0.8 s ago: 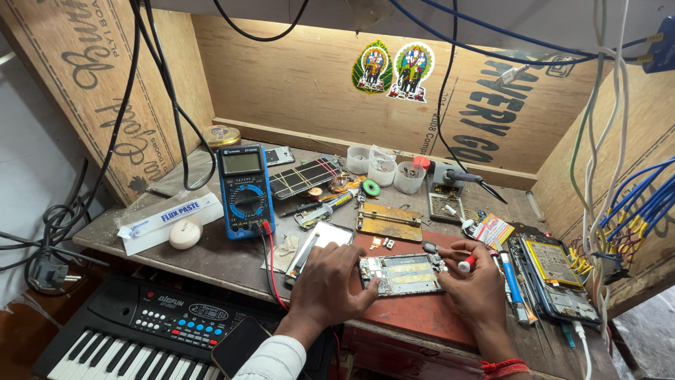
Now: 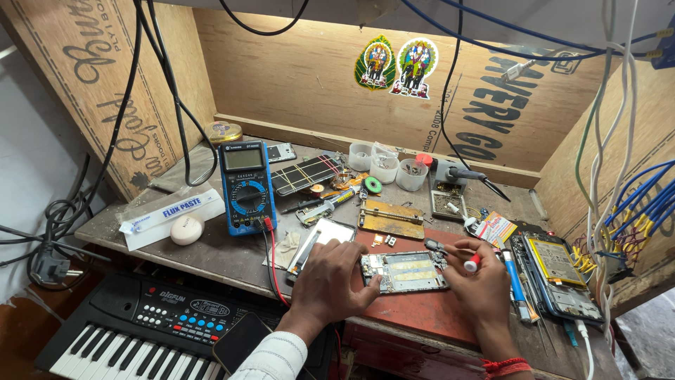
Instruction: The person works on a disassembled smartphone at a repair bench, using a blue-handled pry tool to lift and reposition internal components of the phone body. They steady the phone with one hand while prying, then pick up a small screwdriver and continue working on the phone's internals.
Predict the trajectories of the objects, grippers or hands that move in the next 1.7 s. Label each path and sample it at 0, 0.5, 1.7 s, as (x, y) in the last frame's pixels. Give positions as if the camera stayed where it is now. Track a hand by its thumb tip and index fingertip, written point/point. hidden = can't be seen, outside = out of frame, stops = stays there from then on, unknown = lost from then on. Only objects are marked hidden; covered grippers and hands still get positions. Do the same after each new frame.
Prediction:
right hand: (447, 263)/(455, 246) (453, 263)/(467, 258) (450, 261)/(466, 256)

